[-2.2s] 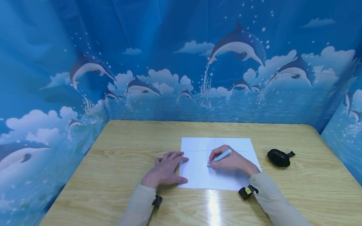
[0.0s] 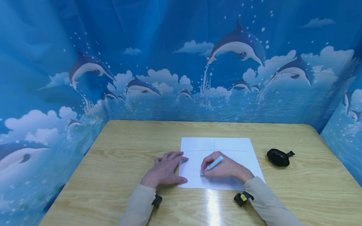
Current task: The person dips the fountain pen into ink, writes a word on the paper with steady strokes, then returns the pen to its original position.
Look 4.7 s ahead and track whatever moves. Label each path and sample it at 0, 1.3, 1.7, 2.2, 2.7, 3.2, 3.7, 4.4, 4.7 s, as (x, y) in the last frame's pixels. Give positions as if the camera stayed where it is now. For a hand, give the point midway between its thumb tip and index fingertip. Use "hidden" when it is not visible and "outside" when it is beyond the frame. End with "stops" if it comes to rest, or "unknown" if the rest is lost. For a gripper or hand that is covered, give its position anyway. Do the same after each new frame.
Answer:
light blue fountain pen: (213, 165) (207, 169) (207, 170) (223, 158) (229, 149) (227, 148) (227, 149) (229, 151) (230, 151)
right hand: (202, 174) (197, 179) (196, 180) (210, 163) (217, 151) (216, 150) (216, 150) (218, 152) (219, 153)

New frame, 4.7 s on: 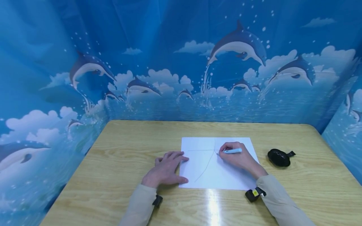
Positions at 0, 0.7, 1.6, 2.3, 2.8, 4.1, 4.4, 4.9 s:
light blue fountain pen: (230, 151) (233, 154) (236, 157) (238, 159) (240, 161) (245, 165) (246, 166) (249, 168)
right hand: (219, 153) (222, 156) (224, 160) (226, 162) (228, 163) (231, 167) (233, 169) (235, 171)

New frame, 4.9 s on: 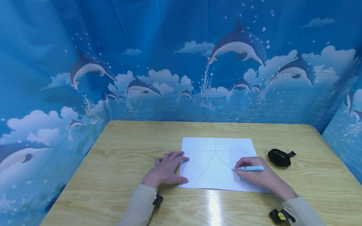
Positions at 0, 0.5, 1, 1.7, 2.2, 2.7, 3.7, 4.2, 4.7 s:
light blue fountain pen: (249, 168) (251, 170) (253, 171) (255, 173) (257, 175) (259, 176) (262, 177) (263, 177) (265, 174)
right hand: (235, 171) (237, 173) (238, 174) (240, 176) (243, 178) (244, 180) (246, 182) (247, 182) (247, 174)

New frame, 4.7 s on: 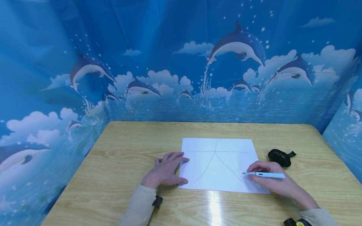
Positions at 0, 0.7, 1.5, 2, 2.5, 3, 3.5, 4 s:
light blue fountain pen: (265, 175) (273, 170) (288, 168) (307, 164) (309, 164) (302, 159) (299, 160) (296, 161)
right hand: (247, 174) (256, 166) (279, 164) (296, 158) (302, 162) (300, 162) (302, 161) (300, 163)

